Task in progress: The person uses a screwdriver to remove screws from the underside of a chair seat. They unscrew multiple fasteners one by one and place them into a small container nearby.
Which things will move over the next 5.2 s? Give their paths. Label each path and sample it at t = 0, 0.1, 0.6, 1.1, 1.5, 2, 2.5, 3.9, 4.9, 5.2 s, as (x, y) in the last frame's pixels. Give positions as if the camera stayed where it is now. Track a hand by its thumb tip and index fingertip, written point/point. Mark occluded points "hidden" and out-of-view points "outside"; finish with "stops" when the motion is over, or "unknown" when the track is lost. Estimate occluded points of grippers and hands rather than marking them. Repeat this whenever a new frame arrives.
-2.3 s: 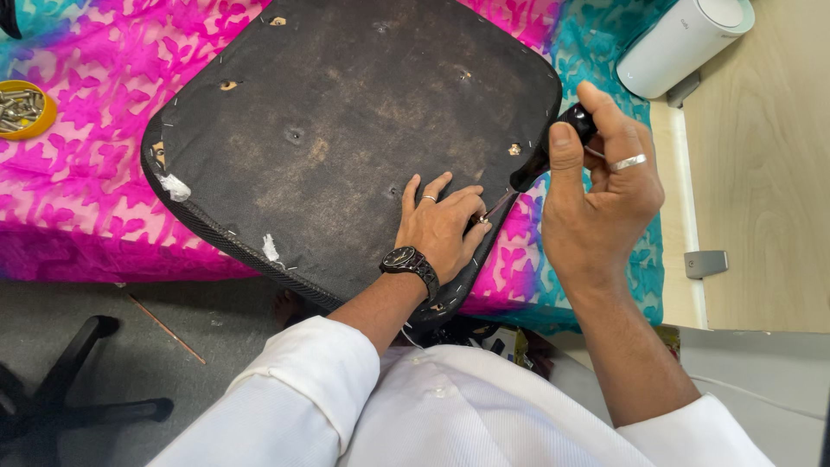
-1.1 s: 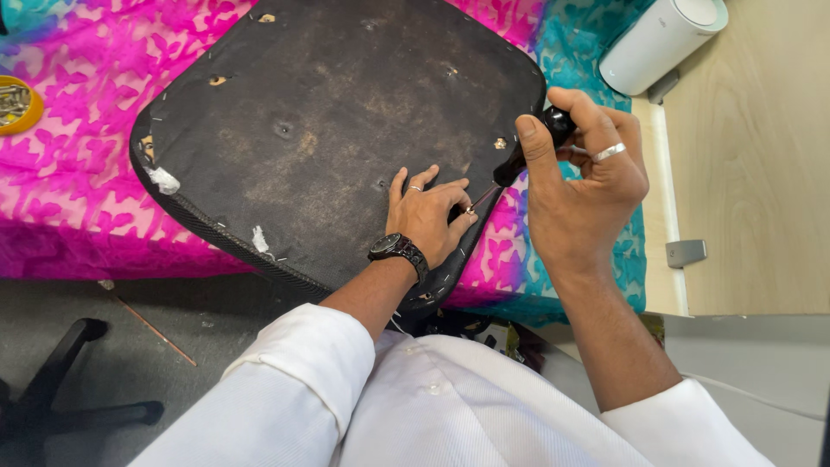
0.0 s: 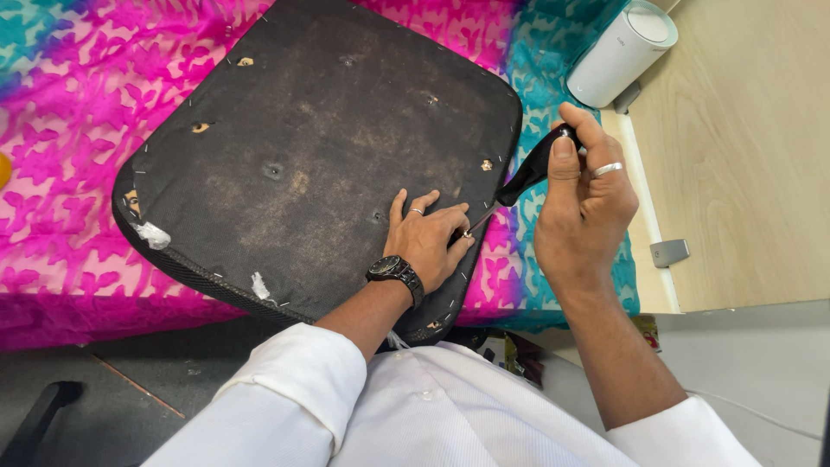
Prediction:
right hand: (560, 143)/(565, 114) (540, 140)/(554, 114) (539, 144)/(559, 118) (540, 150)/(559, 130) (546, 142)/(559, 125) (529, 149)/(550, 121) (522, 140)/(542, 115) (539, 137)/(564, 92) (554, 142)/(569, 109) (563, 141)/(580, 102)

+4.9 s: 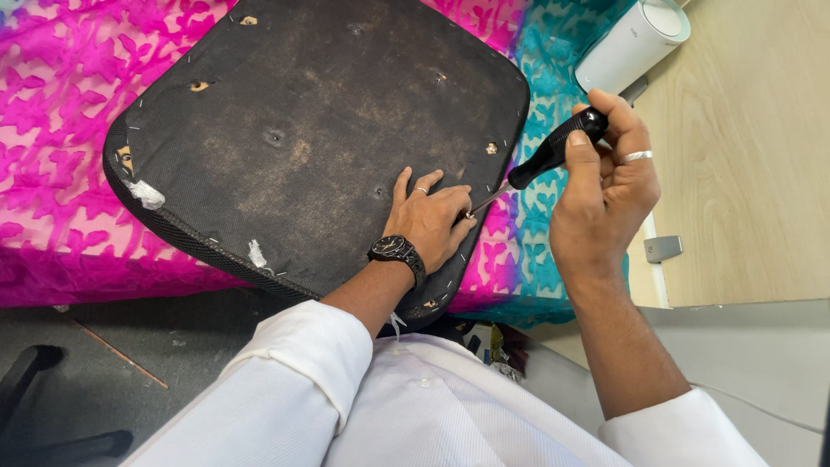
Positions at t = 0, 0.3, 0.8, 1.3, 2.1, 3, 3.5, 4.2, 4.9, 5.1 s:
right hand: (570, 124)/(588, 90) (578, 124)/(599, 84) (527, 140)/(568, 99) (540, 122)/(577, 77) (558, 113)/(571, 82) (558, 116)/(578, 90) (555, 112)/(578, 85) (563, 127)/(579, 91) (555, 119)/(580, 98) (581, 113)/(599, 75)

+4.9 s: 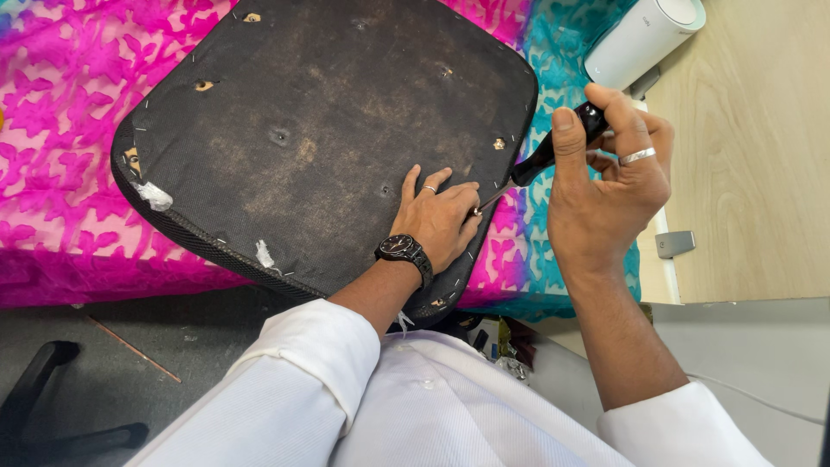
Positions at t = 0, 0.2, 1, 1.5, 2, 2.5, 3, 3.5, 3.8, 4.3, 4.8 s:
black-handled screwdriver: (536, 162) (541, 157) (541, 161) (547, 162) (547, 166) (546, 167) (552, 165) (545, 164) (541, 165) (534, 168) (537, 160)
right hand: (562, 115)/(588, 92) (590, 108)/(608, 69) (583, 119)/(603, 84) (602, 132)/(608, 99) (592, 120)/(594, 102) (578, 130)/(599, 108) (590, 127)/(611, 98) (564, 132)/(601, 100) (566, 123)/(595, 93) (543, 130)/(576, 105) (564, 123)/(589, 87)

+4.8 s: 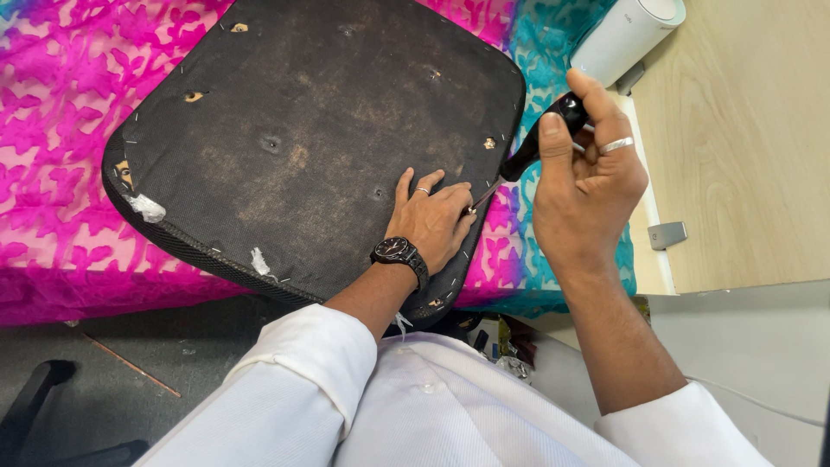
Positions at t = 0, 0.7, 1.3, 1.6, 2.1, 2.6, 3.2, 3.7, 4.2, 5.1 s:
black-handled screwdriver: (524, 156) (515, 164) (529, 151) (535, 158) (541, 160) (543, 167) (554, 160) (546, 168) (531, 164) (542, 157)
right hand: (549, 118)/(572, 81) (525, 118)/(551, 88) (562, 120)/(581, 75) (563, 121)/(591, 84) (588, 113)/(602, 75) (573, 131)/(596, 108) (605, 132)/(619, 87) (574, 138)/(611, 101) (549, 126)/(583, 92) (575, 122)/(599, 90)

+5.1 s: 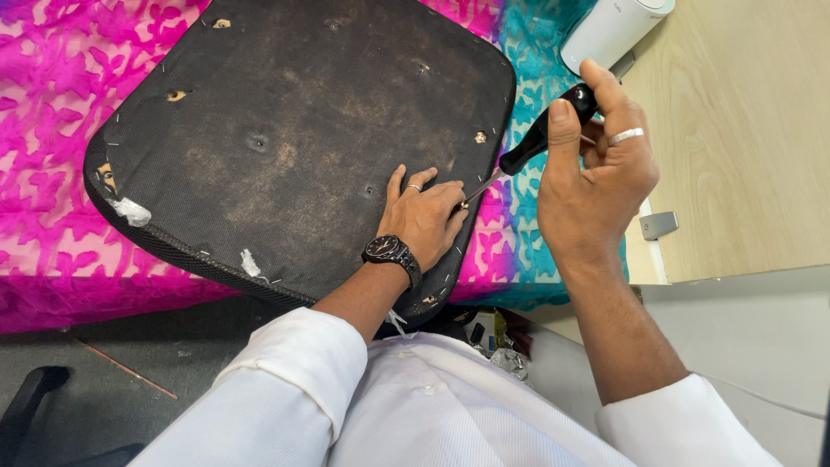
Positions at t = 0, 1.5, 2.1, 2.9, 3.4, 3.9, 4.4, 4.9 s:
black-handled screwdriver: (527, 147) (522, 153) (508, 156) (522, 152) (519, 155) (521, 148) (543, 157) (537, 218)
small metal screw: (463, 204) (464, 205) (464, 204) (464, 204) (463, 205) (464, 206) (463, 201) (445, 184)
left hand: (463, 212)/(460, 205) (465, 213)/(460, 205) (466, 212)/(461, 204) (465, 213)/(460, 205) (466, 213)/(460, 204) (469, 216)/(460, 210) (467, 209)/(460, 206) (455, 197)/(442, 192)
right hand: (558, 110)/(581, 76) (554, 115)/(572, 75) (516, 115)/(546, 85) (547, 109)/(574, 81) (538, 113)/(570, 84) (540, 130)/(575, 82) (581, 124)/(640, 76) (503, 188)/(532, 161)

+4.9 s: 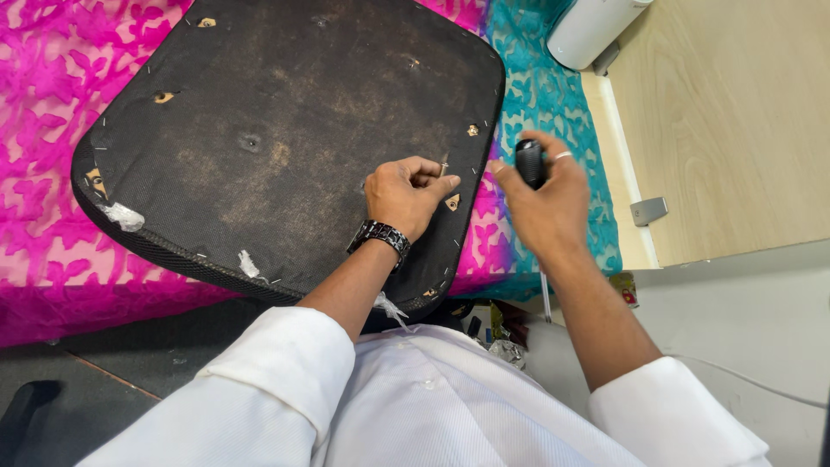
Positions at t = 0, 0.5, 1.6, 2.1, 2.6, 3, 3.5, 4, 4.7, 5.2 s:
black-handled screwdriver: (534, 195) (491, 228) (422, 234) (422, 219) (419, 192) (418, 191) (414, 191) (415, 202) (483, 174) (539, 170)
small metal screw: (444, 167) (441, 189) (270, 166) outside hidden hidden hidden hidden hidden hidden
left hand: (454, 180)/(441, 176) (443, 196)/(437, 193) (266, 176)/(261, 169) outside outside outside (45, 180)/outside (173, 118)/(83, 67) (455, 206)/(455, 210) (459, 207)/(452, 219)
right hand: (500, 166)/(527, 139) (448, 196)/(465, 189) (381, 188)/(389, 191) (384, 186)/(402, 191) (390, 181)/(433, 179) (389, 179)/(429, 180) (386, 179)/(424, 183) (384, 185)/(414, 189) (481, 152)/(513, 137) (553, 152)/(626, 132)

